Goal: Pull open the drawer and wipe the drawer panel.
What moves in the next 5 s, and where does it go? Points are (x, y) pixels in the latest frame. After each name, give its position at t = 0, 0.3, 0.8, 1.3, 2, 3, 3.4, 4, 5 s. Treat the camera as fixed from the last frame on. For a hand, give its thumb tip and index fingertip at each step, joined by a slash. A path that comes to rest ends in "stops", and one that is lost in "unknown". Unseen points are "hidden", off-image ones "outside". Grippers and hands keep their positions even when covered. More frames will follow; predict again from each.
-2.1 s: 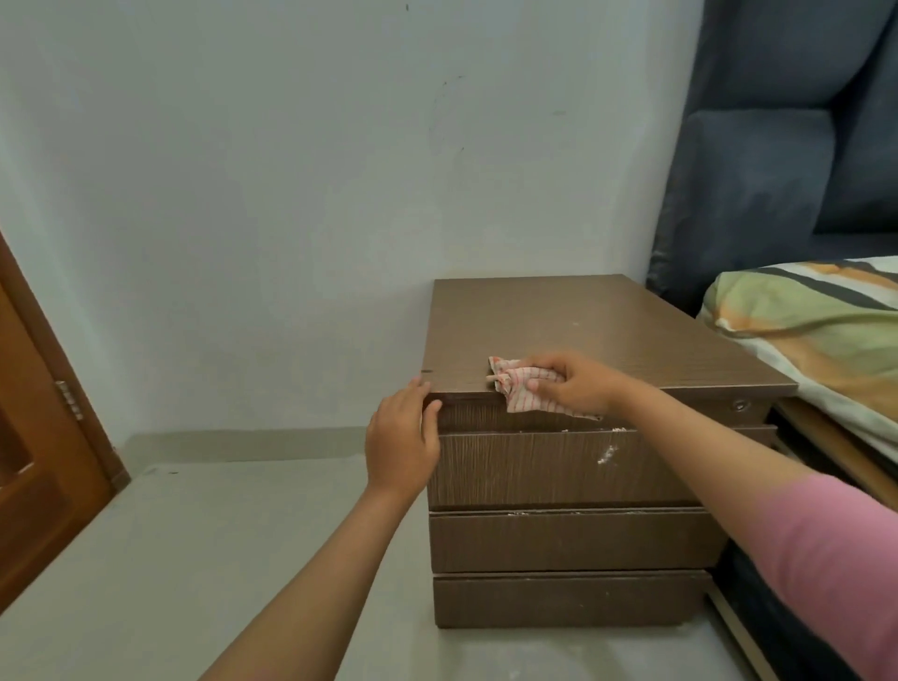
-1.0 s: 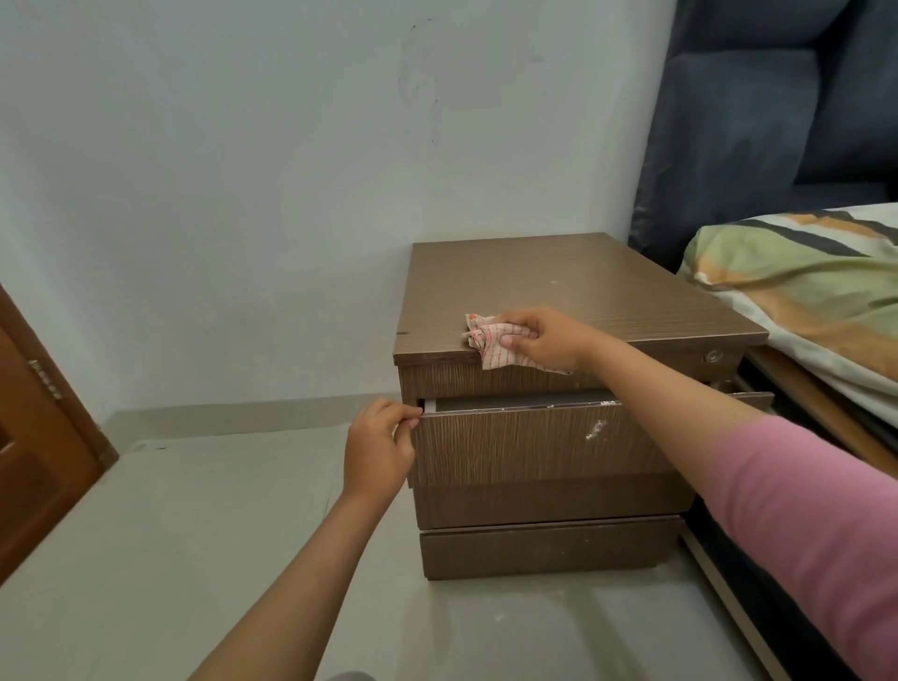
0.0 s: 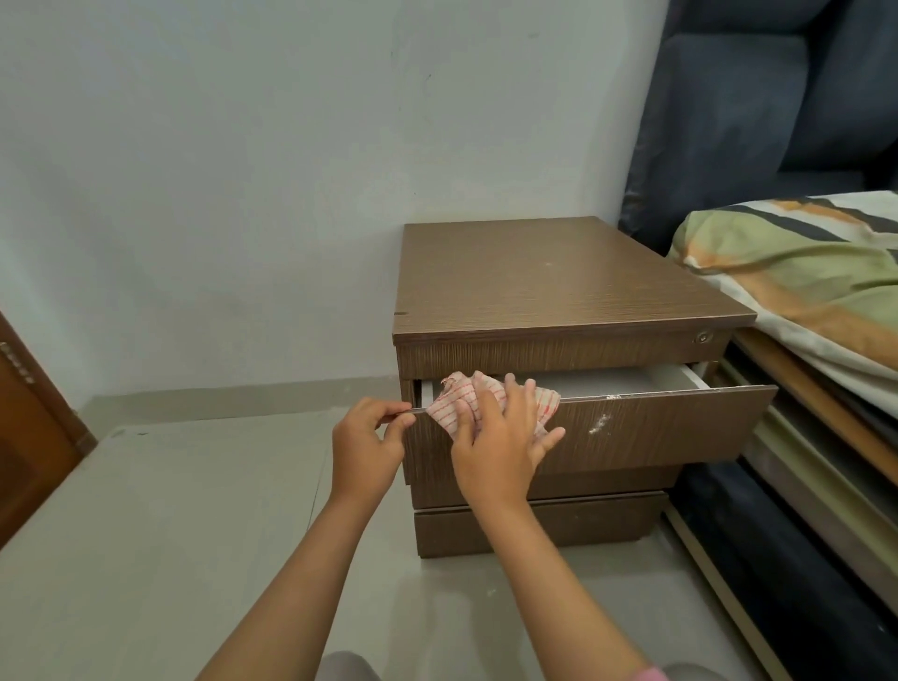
pink checked rag: (484, 402) (516, 401) (625, 390) (719, 385) (743, 370) (732, 398) (754, 387) (631, 390) (755, 377)
right hand: (462, 402)/(474, 377) (489, 402)/(504, 379) (605, 391)/(616, 378) (698, 385)/(708, 376) (749, 372)/(754, 370) (709, 389)/(770, 387) (737, 375)/(771, 364) (604, 389)/(612, 369) (734, 377)/(765, 364)

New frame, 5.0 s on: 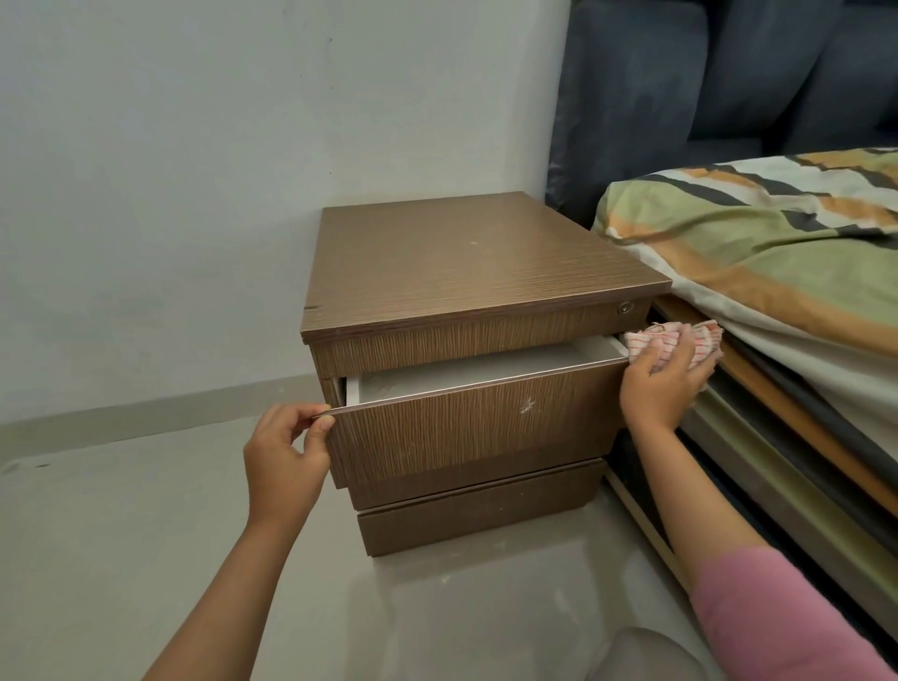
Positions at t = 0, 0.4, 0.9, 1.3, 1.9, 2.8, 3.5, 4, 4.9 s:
pink checked rag: (672, 343) (634, 405) (590, 407) (555, 406) (505, 408) (486, 431) (455, 451) (380, 465) (438, 431)
right hand: (653, 345)/(681, 329) (619, 396)/(659, 402) (563, 395)/(612, 386) (531, 389)/(580, 385) (469, 396)/(524, 383) (446, 426)/(501, 405) (419, 443)/(474, 426) (335, 465)/(391, 437) (392, 429)/(446, 401)

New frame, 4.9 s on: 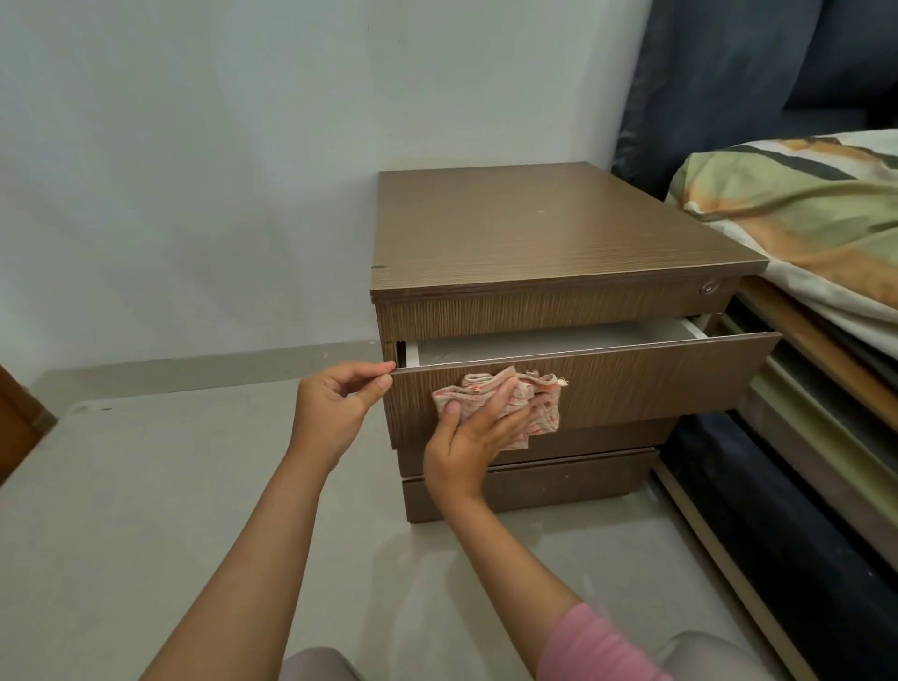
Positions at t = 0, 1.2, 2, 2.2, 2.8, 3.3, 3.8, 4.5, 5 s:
pink checked rag: (502, 403) (631, 350) (635, 352) (638, 397) (479, 438) (561, 426) (664, 412) (706, 406) (648, 429)
tall wooden drawer: (581, 389) (558, 360) stops
short wooden drawer: (542, 447) (542, 447) (550, 433) (552, 445) (558, 452) (560, 453) (562, 451) (552, 455) (550, 470)
left hand: (388, 378)/(393, 361) (393, 380)/(376, 349) (400, 441)/(407, 426) (399, 443)/(406, 434) (398, 452)/(407, 443) stops
right hand: (454, 397)/(512, 373) (592, 338)/(648, 328) (612, 346)/(649, 328) (626, 397)/(660, 376) (456, 429)/(494, 410) (537, 421)/(576, 404) (639, 408)/(676, 394) (702, 405)/(728, 396) (642, 425)/(678, 412)

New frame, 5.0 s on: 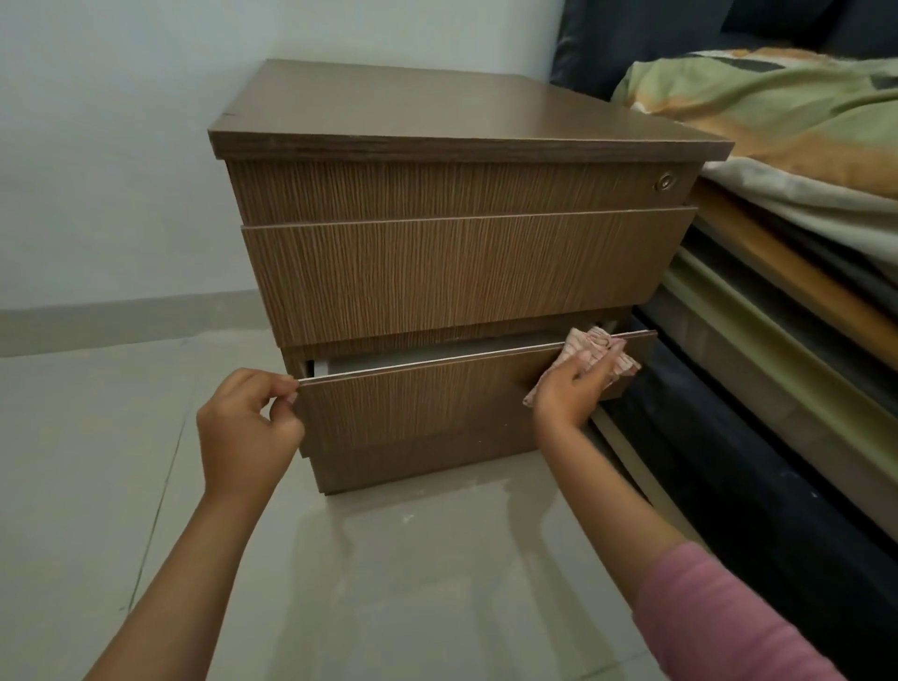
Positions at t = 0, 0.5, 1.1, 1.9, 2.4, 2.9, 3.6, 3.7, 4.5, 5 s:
pink checked rag: (591, 359) (548, 356) (622, 363) (546, 389) (495, 391) (455, 403) (384, 430) (420, 425) (511, 365) (509, 370)
short wooden drawer: (477, 396) (475, 398) (486, 396) (487, 394) (488, 394) (492, 395) (490, 393) (486, 391) (480, 371) (476, 372)
left hand: (281, 401)/(294, 391) (282, 400)/(295, 392) (281, 402)/(295, 392) (281, 400)/(294, 390) (281, 394)/(291, 385) (282, 392)/(293, 383) (280, 389)/(292, 381) (280, 388)/(289, 380) (301, 394)/(292, 371) (318, 459)/(310, 438)
right hand: (584, 355)/(622, 339) (524, 350)/(559, 325) (606, 352)/(648, 344) (522, 377)/(565, 360) (465, 380)/(513, 362) (419, 392)/(469, 373) (338, 428)/(394, 401) (376, 419)/(429, 395) (470, 354)/(519, 338) (472, 359)/(520, 342)

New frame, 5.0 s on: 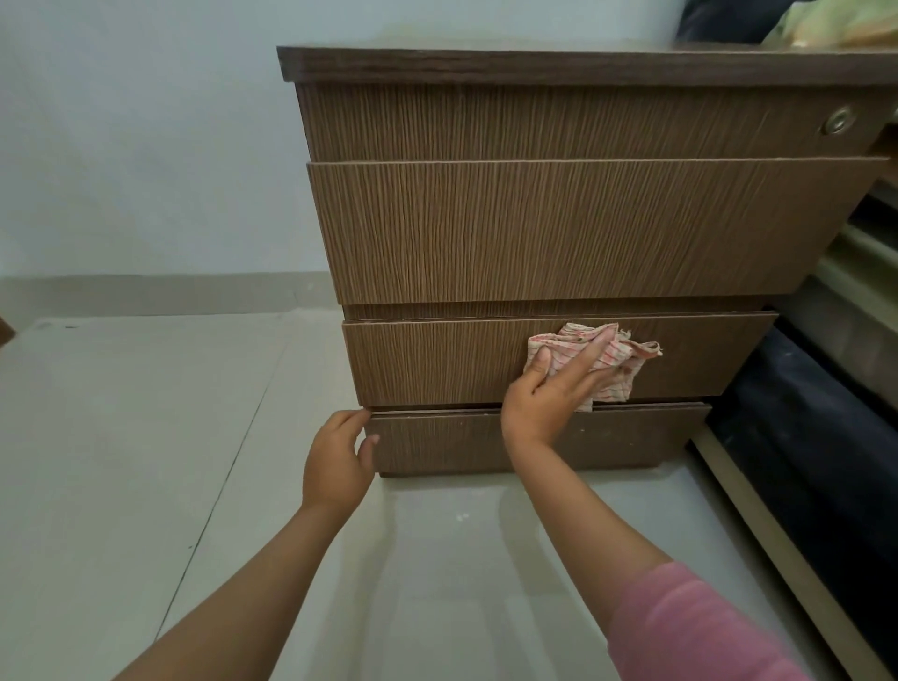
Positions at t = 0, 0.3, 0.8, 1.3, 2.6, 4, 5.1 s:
pink checked rag: (591, 362) (577, 382) (437, 451) (492, 447) (680, 431) (661, 470) (541, 477)
short wooden drawer: (540, 440) (531, 440) (530, 470) (525, 474) (567, 471) (564, 478) (548, 481)
left hand: (371, 434)/(367, 412) (373, 423)/(372, 419) (351, 448)/(364, 443) (351, 447)/(365, 442) (352, 446)/(364, 440) stops
right hand: (548, 345)/(608, 331) (556, 383)/(606, 364) (404, 446)/(452, 419) (454, 430)/(510, 418) (645, 420)/(698, 405) (656, 455)/(701, 462) (500, 460)/(567, 460)

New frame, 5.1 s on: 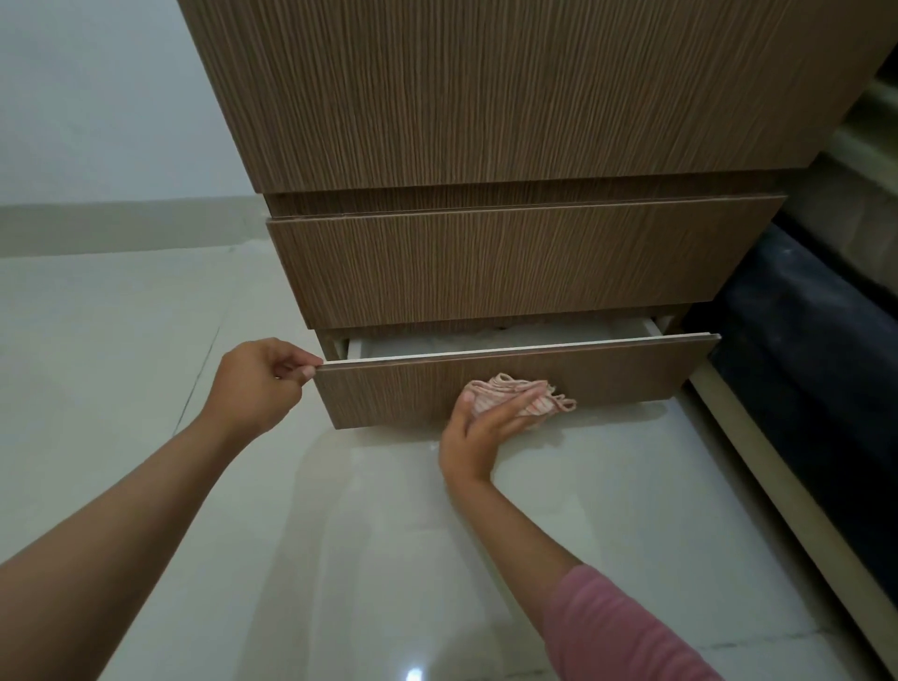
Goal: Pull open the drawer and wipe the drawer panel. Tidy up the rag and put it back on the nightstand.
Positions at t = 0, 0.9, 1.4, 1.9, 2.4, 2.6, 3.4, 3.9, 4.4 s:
pink checked rag: (516, 399) (450, 385) (423, 404) (551, 361) (550, 355) (550, 355) (438, 383) (434, 386) (483, 212)
short wooden drawer: (512, 382) (511, 381) (508, 380) (512, 368) (508, 360) (526, 360) stops
left hand: (307, 367)/(319, 362) (306, 366)/(318, 362) (306, 363)/(320, 361) (305, 354)/(319, 347) (310, 344)/(318, 338) (308, 343)/(318, 337) (421, 385)/(428, 343) (414, 338)/(420, 338) (432, 181)/(437, 150)
right hand: (472, 383)/(544, 379) (395, 372)/(463, 355) (379, 401)/(443, 378) (495, 358)/(571, 335) (496, 346)/(570, 327) (500, 347)/(572, 329) (440, 391)/(449, 373) (452, 377)/(455, 354) (502, 175)/(511, 140)

